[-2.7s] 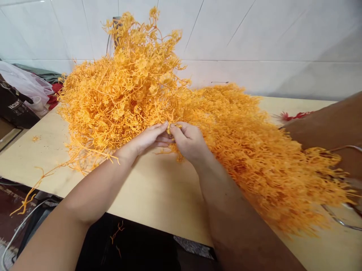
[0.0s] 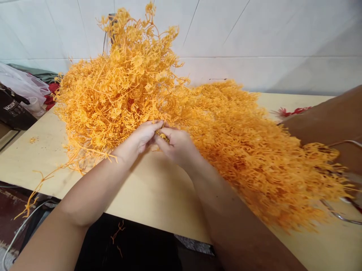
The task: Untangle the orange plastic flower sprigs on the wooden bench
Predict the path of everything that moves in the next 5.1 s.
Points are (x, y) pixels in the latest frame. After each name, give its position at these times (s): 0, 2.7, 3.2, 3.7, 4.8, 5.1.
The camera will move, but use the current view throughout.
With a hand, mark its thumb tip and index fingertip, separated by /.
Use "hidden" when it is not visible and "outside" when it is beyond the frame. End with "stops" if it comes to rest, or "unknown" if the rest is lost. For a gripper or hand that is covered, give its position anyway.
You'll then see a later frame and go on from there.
tangled bunch of orange plastic sprigs: (120, 90) (100, 68) (115, 75) (107, 72) (105, 74) (101, 77)
right hand: (156, 137)/(159, 144) (107, 136)/(104, 137) (121, 132)/(120, 133) unknown

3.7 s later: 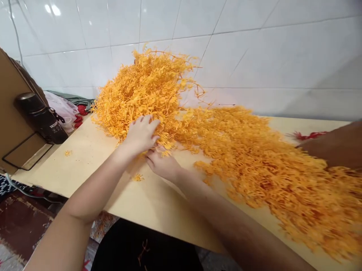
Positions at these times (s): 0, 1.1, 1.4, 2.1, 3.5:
tangled bunch of orange plastic sprigs: (143, 100) (140, 101) (138, 103) (157, 107) (160, 109)
left hand: (157, 137)/(158, 123) (136, 156)/(145, 155) (143, 160)/(147, 162) (137, 151)/(140, 151) (179, 151)/(191, 147)

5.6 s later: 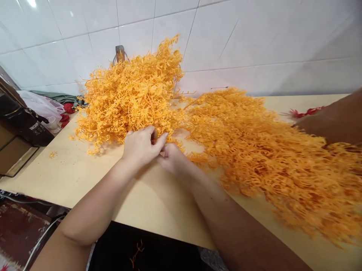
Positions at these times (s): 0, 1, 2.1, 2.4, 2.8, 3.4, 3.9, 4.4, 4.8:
left hand: (167, 135)/(155, 144) (156, 133)/(158, 131) unknown
right hand: (148, 155)/(154, 159) (172, 136)/(174, 146) (162, 134)/(167, 140) (174, 138)/(178, 136) (167, 136)/(171, 144) (165, 133)/(174, 140) (201, 128)/(204, 133) (170, 141)/(182, 143) (162, 148)/(172, 149)

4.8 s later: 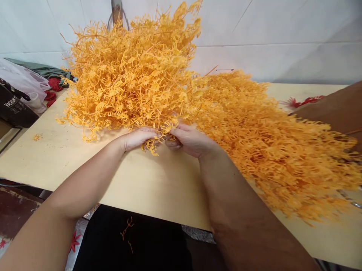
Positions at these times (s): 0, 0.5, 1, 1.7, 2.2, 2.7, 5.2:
left hand: (162, 136)/(158, 142) (167, 140)/(163, 145) (159, 127)/(156, 133) (165, 128)/(157, 136) (164, 129)/(162, 133) (160, 137)/(149, 142) (154, 121)/(152, 123)
right hand: (158, 132)/(168, 133) (169, 119)/(180, 123) (175, 122)/(176, 119) (166, 114)/(176, 124) (168, 116)/(176, 122) (185, 110)/(191, 117) (149, 129)/(153, 121)

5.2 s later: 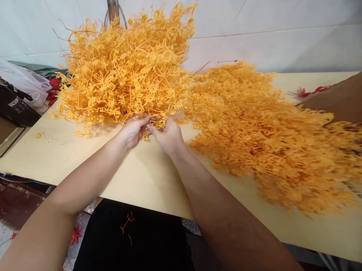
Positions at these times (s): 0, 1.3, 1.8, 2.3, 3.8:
tangled bunch of orange plastic sprigs: (126, 74) (126, 74) (124, 73) hidden (108, 75)
left hand: (151, 117)/(149, 118) (138, 114)/(140, 113) (138, 116)/(142, 111) unknown
right hand: (146, 125)/(150, 117) (138, 138)/(143, 145) (140, 138)/(143, 134) (142, 136)/(146, 141) unknown

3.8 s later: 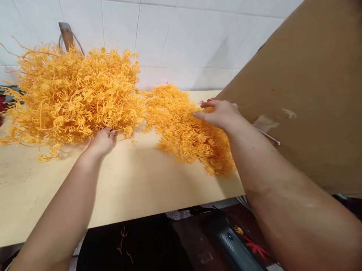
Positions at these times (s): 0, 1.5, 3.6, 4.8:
tangled bunch of orange plastic sprigs: (76, 96) (86, 99) (87, 103) (89, 102)
orange plastic flower sprig: hidden hidden (140, 124) (142, 132)
left hand: (114, 131)/(114, 133) (114, 134)/(111, 138) (119, 136)/(116, 128) (116, 132)/(108, 117)

